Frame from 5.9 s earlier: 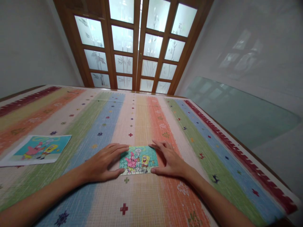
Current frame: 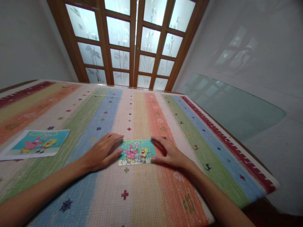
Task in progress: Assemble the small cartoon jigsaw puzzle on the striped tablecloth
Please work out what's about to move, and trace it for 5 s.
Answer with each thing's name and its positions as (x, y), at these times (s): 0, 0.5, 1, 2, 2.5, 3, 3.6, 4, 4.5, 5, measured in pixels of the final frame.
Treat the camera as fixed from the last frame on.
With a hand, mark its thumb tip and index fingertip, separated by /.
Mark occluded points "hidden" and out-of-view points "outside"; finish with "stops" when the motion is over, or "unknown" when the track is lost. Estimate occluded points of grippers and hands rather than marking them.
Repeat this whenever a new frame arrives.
small cartoon jigsaw puzzle: (137, 152) (137, 152) (138, 152) (176, 137) (175, 136) (172, 136) (170, 134) stops
printed cartoon reference sheet: (36, 144) (36, 144) (36, 144) (36, 144) (35, 144) (73, 141) (110, 138) (114, 138) stops
left hand: (120, 150)/(124, 139) (114, 146)/(122, 140) (114, 146)/(118, 145) (117, 147)/(118, 146) (78, 143)/(69, 136) unknown
right hand: (152, 161)/(151, 139) (142, 166)/(140, 149) (122, 186)/(128, 155) (173, 148)/(167, 137) (173, 146)/(166, 136) (167, 147)/(162, 136) (170, 140)/(167, 131) (170, 140)/(169, 131) stops

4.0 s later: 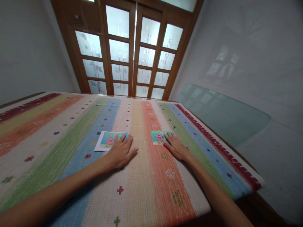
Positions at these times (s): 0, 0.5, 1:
left hand: (137, 149)/(132, 139) (120, 154)/(120, 142) (127, 147)/(128, 138)

